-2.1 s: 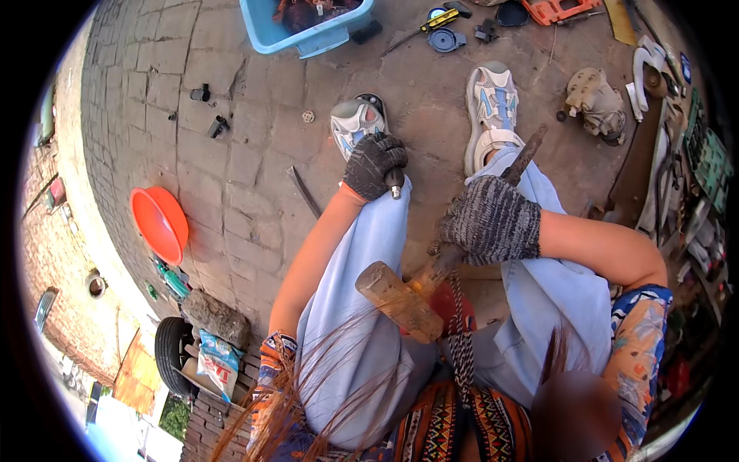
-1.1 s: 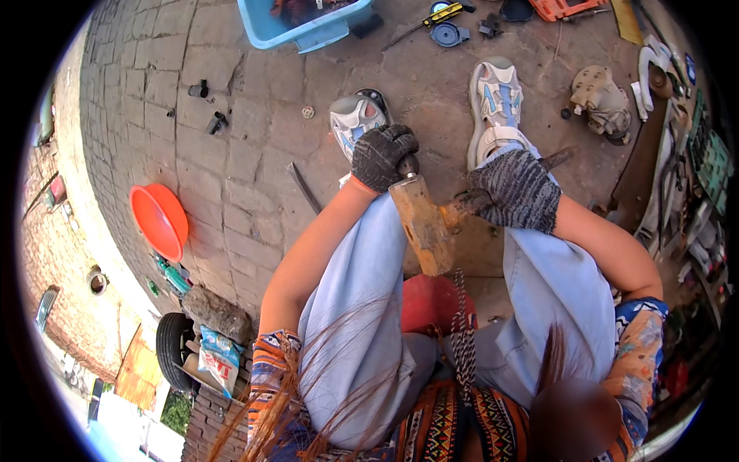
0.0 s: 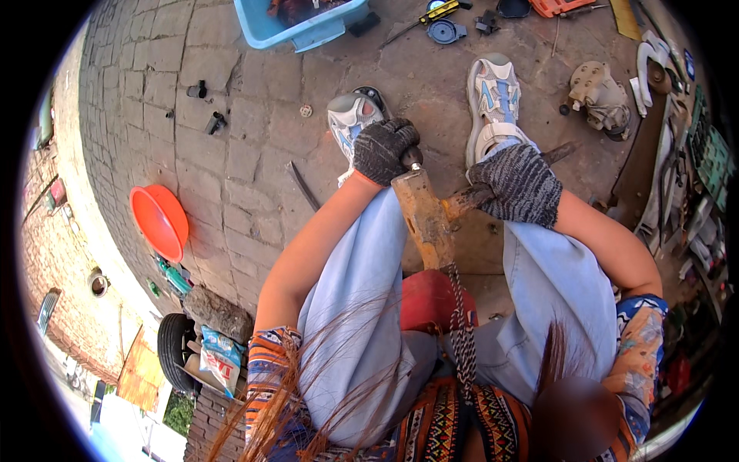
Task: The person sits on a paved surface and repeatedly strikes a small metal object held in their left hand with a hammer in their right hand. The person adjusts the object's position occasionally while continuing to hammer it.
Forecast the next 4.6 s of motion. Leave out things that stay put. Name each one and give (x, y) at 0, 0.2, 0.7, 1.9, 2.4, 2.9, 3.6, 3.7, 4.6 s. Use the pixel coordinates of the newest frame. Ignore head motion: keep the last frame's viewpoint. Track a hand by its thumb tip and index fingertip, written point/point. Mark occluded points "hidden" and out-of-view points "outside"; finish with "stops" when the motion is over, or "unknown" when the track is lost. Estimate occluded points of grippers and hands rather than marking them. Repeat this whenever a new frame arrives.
rusty sledge hammer: (451, 208) (455, 246) (462, 232) (469, 278) (463, 211) (459, 215) (449, 269) (442, 206) (457, 235)
cylindrical metal impact driver: (412, 158) (411, 158) (397, 164) (409, 160) (402, 166) (402, 161) (400, 154) (399, 153) (394, 163)
left hand: (416, 157)/(415, 140) (410, 151)/(413, 139) (403, 153)/(407, 138) (408, 152)/(411, 141) (405, 154)/(410, 142) (407, 149)/(410, 139) (405, 150)/(406, 138) (405, 149)/(406, 136) (401, 155)/(404, 142)
right hand: (478, 202)/(482, 183) (486, 217)/(481, 200) (484, 213)/(478, 194) (489, 222)/(482, 209) (482, 200)/(480, 180) (491, 207)/(481, 182) (482, 238)/(478, 218) (470, 202)/(476, 185) (482, 232)/(482, 208)

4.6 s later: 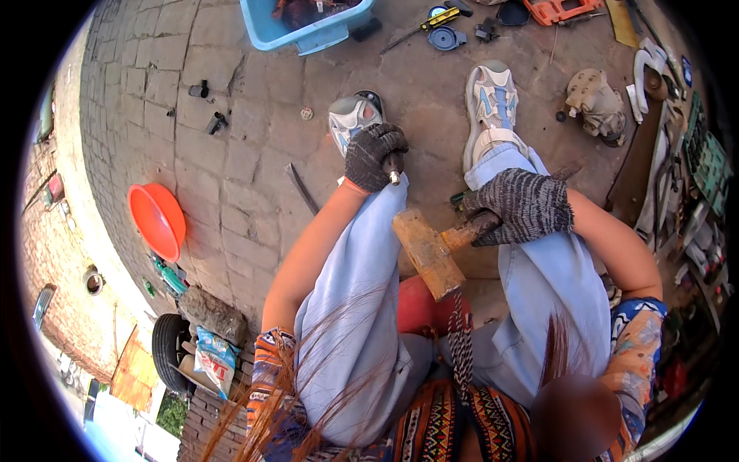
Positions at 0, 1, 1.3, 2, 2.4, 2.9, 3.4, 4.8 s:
rusty sledge hammer: (454, 239) (465, 208) (472, 201) (467, 248) (449, 225) (450, 236) (452, 214) (456, 156)
cylindrical metal impact driver: (393, 167) (410, 162) (405, 158) (406, 152) (401, 155) (397, 165) (408, 155) hidden
left hand: (400, 160)/(403, 147) (416, 151)/(413, 140) (414, 141)/(408, 134) (411, 136)/(408, 127) (410, 140)/(405, 133) (408, 145)/(406, 132) (407, 140)/(407, 127) (425, 130)/(429, 121)
right hand: (479, 236)/(478, 213) (479, 223)/(488, 204) (481, 220)/(494, 199) (486, 241)/(484, 214) (471, 222)/(472, 195) (471, 227)/(471, 205) (469, 214)/(474, 193) (472, 170)/(484, 158)

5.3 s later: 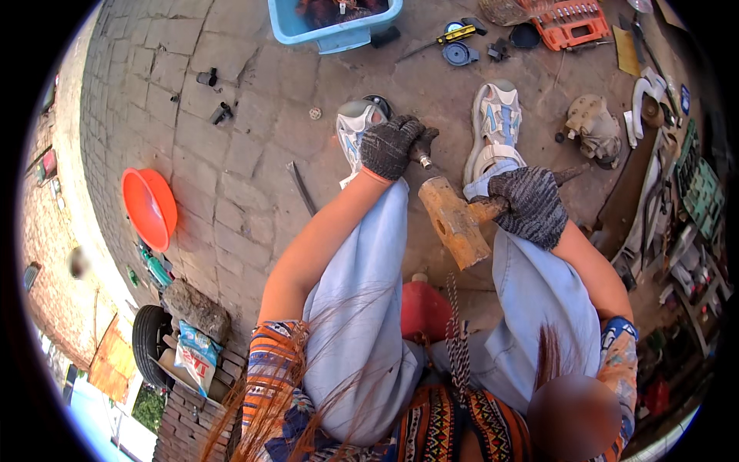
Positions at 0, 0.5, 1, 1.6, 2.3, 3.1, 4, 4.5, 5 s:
rusty sledge hammer: (476, 213) (485, 209) (488, 199) (517, 188) (546, 166) stops
cylindrical metal impact driver: (420, 154) (419, 147) (430, 126) (430, 153) (328, 171) (295, 163) (379, 162) (343, 129) (361, 118)
left hand: (418, 144)/(419, 129) (416, 135)/(417, 122) (427, 118)/(423, 111) (420, 142)/(425, 129) (348, 134)/(347, 127) (320, 125)/(322, 119) (398, 156)/(400, 145) (366, 123)/(368, 114) (376, 115)/(367, 106)
right hand: (490, 213)/(489, 191) (488, 210)/(490, 186) (493, 201)/(497, 183) (507, 183)/(513, 166) (550, 177)/(558, 178) (401, 118)/(389, 103) (421, 138)/(420, 131) (518, 128)/(515, 117) (535, 187)/(543, 185)

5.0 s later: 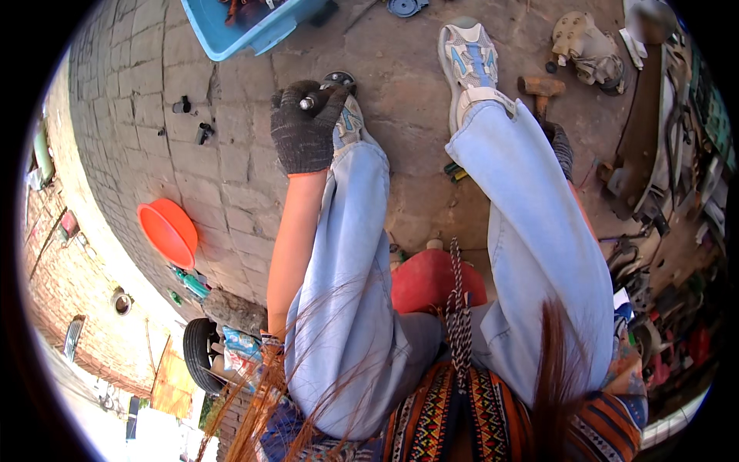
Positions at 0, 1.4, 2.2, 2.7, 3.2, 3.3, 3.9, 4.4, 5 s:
rusty sledge hammer: (542, 102) (545, 104) (548, 103) (548, 102) (531, 96) (530, 96) (532, 97) (483, 121) (350, 271)
cylindrical metal impact driver: (313, 102) (313, 104) (307, 89) (319, 107) (315, 120) (324, 120) (324, 113) (330, 111) (332, 129)
left hand: (327, 93)/(315, 88) (337, 92)/(334, 82) (330, 80)/(327, 69) (342, 94)/(339, 81) (335, 104)/(331, 94) (341, 103)/(337, 93) (345, 99)/(341, 89) (348, 97)/(346, 88) (351, 113)/(348, 101)
right hand: (538, 128)/(548, 123) (534, 127)/(544, 127) (543, 124)/(545, 133) (541, 124)/(545, 134) (530, 123)/(540, 131) (531, 121)/(540, 129) (529, 123)/(539, 129) (494, 132)/(502, 115) (405, 218)/(399, 201)

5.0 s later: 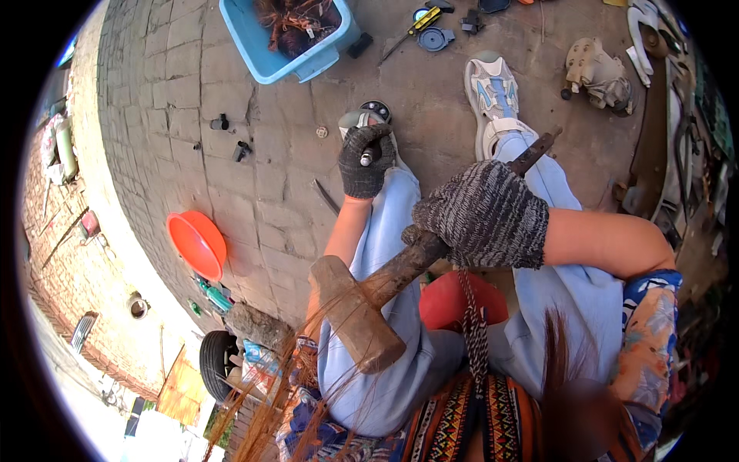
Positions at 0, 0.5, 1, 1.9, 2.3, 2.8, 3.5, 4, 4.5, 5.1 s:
rusty sledge hammer: (395, 275) (385, 269) (413, 179) (416, 214) (412, 182) (421, 191) (418, 212) (419, 202) (418, 219) (421, 251)
cylindrical metal impact driver: (369, 154) (366, 153) (355, 153) (366, 161) (356, 155) (348, 157) (362, 154) (378, 157) stops
right hand: (440, 233)/(434, 219) (428, 234)/(424, 216) (449, 181)/(452, 169) (455, 199)/(456, 190) (447, 168)/(449, 163) (458, 189)/(463, 177) (459, 196)/(457, 186) (460, 192)/(461, 183) (461, 199)/(464, 191) (452, 202)/(451, 191)

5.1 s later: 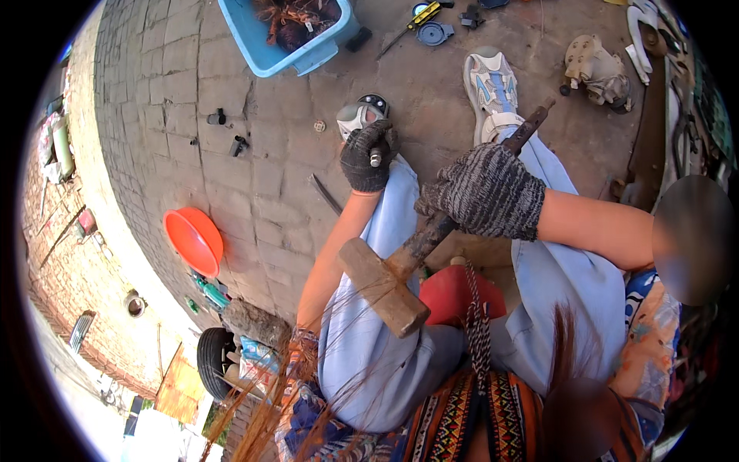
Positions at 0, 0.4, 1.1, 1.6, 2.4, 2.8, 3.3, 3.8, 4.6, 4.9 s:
rusty sledge hammer: (417, 249) (405, 230) (410, 209) (418, 190) (430, 187) (437, 219) (429, 184) (427, 183) (427, 208) (431, 196)
cylindrical metal impact driver: (376, 155) (364, 160) (368, 167) (378, 154) (390, 157) (386, 154) (387, 154) (386, 158) (391, 171) (393, 162)
left hand: (385, 136)/(381, 125) (375, 137)/(373, 128) (382, 147)/(375, 134) (380, 135)/(375, 127) (400, 141)/(396, 129) (397, 140)/(396, 129) (395, 144)/(396, 132) (390, 153)/(390, 143) (393, 156)/(398, 138) (400, 142)/(398, 130)
right hand: (447, 199)/(446, 188) (437, 203)/(439, 195) (450, 194)/(450, 183) (457, 183)/(462, 174) (470, 181)/(471, 170) (468, 184)/(468, 176) (467, 171)/(469, 165) (467, 178)/(466, 172) (465, 191)/(467, 179) (466, 187)/(470, 176)

